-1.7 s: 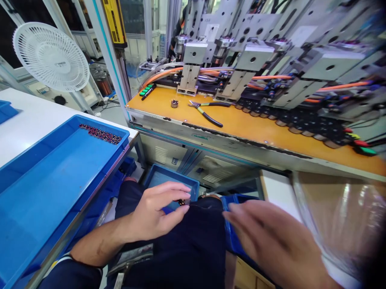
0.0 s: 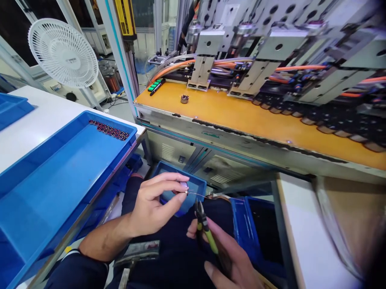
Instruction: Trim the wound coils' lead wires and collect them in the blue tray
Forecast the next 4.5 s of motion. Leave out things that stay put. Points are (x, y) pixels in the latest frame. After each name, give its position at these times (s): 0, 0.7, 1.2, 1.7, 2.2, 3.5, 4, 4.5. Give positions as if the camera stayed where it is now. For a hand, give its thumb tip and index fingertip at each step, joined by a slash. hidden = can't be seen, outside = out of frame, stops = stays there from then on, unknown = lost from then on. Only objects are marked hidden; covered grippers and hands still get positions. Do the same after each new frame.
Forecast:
copper-wound stator coil: (183, 188) (182, 191) (182, 194) (183, 200) (181, 201) (96, 166) (95, 129) (92, 123)
green and black wire cutters: (205, 226) (200, 224) (209, 222) (207, 230) (203, 229) hidden hidden (226, 103)
left hand: (182, 197)/(190, 190) (182, 199)/(188, 194) (182, 207)/(181, 199) (183, 210)/(179, 193) (180, 212)/(177, 194) (103, 167)/(100, 161) (99, 126)/(96, 125) (101, 114)/(95, 110)
right hand: (206, 263)/(199, 220) (201, 248)/(194, 214) (207, 246)/(200, 213) (215, 271)/(207, 226) (211, 268)/(203, 223) unknown

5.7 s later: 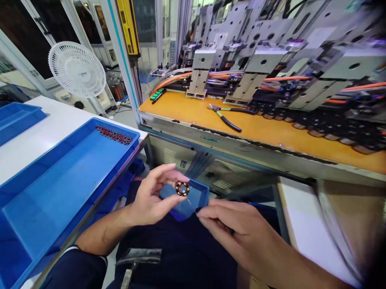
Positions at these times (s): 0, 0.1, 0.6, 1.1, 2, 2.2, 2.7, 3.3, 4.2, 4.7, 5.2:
copper-wound stator coil: (182, 189) (182, 190) (181, 198) (187, 207) (186, 216) (188, 218) (185, 221) (186, 224) (185, 221) (188, 213) (191, 212)
left hand: (182, 199)/(174, 165) (182, 200)/(173, 166) (182, 209)/(172, 174) (183, 217)/(189, 201) (184, 232)/(190, 204) (186, 235)/(191, 209) (184, 240)/(190, 209) (182, 258)/(191, 215) (181, 250)/(191, 213) (184, 221)/(189, 208) (186, 244)/(175, 223)
right hand: (204, 221)/(199, 228) (203, 232)/(205, 244) (196, 200)/(195, 215) (198, 204)/(196, 212) (190, 197)/(198, 211) (193, 207)/(200, 223) (194, 216)/(200, 231) (198, 232)/(201, 240) (202, 222)/(192, 222) (202, 215)/(196, 217) (206, 210)/(201, 212)

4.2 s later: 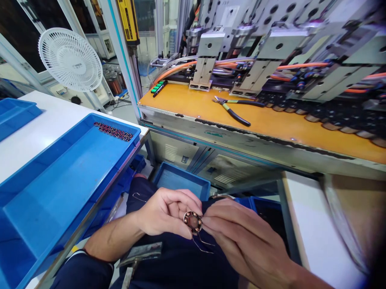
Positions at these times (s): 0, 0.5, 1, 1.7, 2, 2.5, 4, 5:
copper-wound stator coil: (192, 222) (196, 213) (200, 213) (208, 208) (215, 217) (219, 209) (208, 201) (217, 193)
left hand: (191, 257)/(200, 215) (192, 223)/(197, 208) (196, 249)/(183, 226) (205, 231)/(203, 207) (202, 224)/(193, 201) (217, 218)/(213, 203) (211, 215)/(208, 194) (212, 211)/(208, 189)
right hand: (212, 224)/(202, 226) (212, 216)/(206, 219) (215, 211)/(211, 214) (224, 215)/(219, 216) (229, 216)/(226, 220) (238, 216)/(235, 219) (221, 204)/(220, 213) (216, 194)/(223, 192)

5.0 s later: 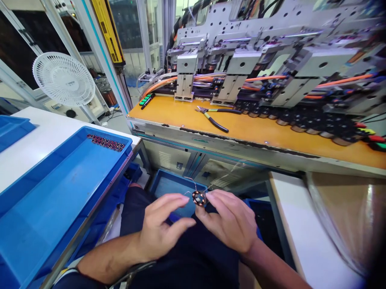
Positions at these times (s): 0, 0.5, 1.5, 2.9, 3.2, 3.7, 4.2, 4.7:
copper-wound stator coil: (199, 198) (189, 203) (178, 209) (159, 190) (165, 192) (165, 192) (165, 193) (164, 199)
green and black wire cutters: (212, 115) (212, 115) (212, 115) (210, 192) (192, 227) (187, 222) (196, 220) (193, 229)
left hand: (194, 216)/(190, 194) (193, 218)/(194, 197) (180, 219)/(187, 209) (160, 195)/(162, 188) (165, 198)/(170, 191) (165, 200)/(170, 192) (166, 203)/(167, 198) (165, 209)/(156, 193)
right hand: (199, 199)/(203, 197) (195, 218)/(197, 205) (199, 210)/(196, 214) (211, 201)/(202, 180) (198, 257)/(190, 219) (190, 245)/(182, 211) (195, 236)/(187, 207) (203, 264)/(188, 221)

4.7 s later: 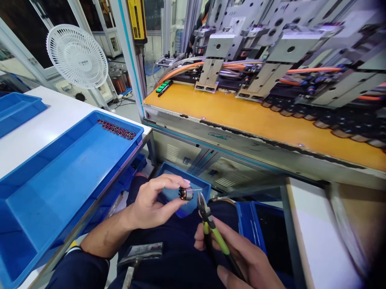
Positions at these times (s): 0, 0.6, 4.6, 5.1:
green and black wire cutters: (210, 226) (205, 225) (216, 103) (216, 103)
left hand: (183, 204)/(180, 187) (180, 200)/(180, 190) outside unknown

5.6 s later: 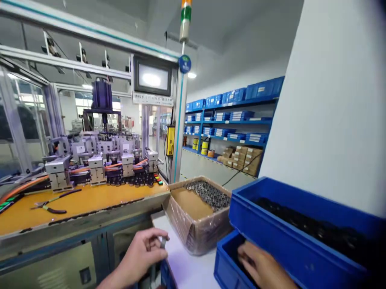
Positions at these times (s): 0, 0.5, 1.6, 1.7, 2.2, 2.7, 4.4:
bare metal stator core: (162, 242) (187, 283) (187, 287) (186, 288) outside outside (131, 281)
black plastic insulator cap: hidden (192, 283) outside outside outside outside hidden
left hand: (171, 256)/(169, 239) outside/(194, 274) outside/(190, 274) outside/(190, 275) outside/(191, 279) outside/(191, 288) outside/(138, 273)

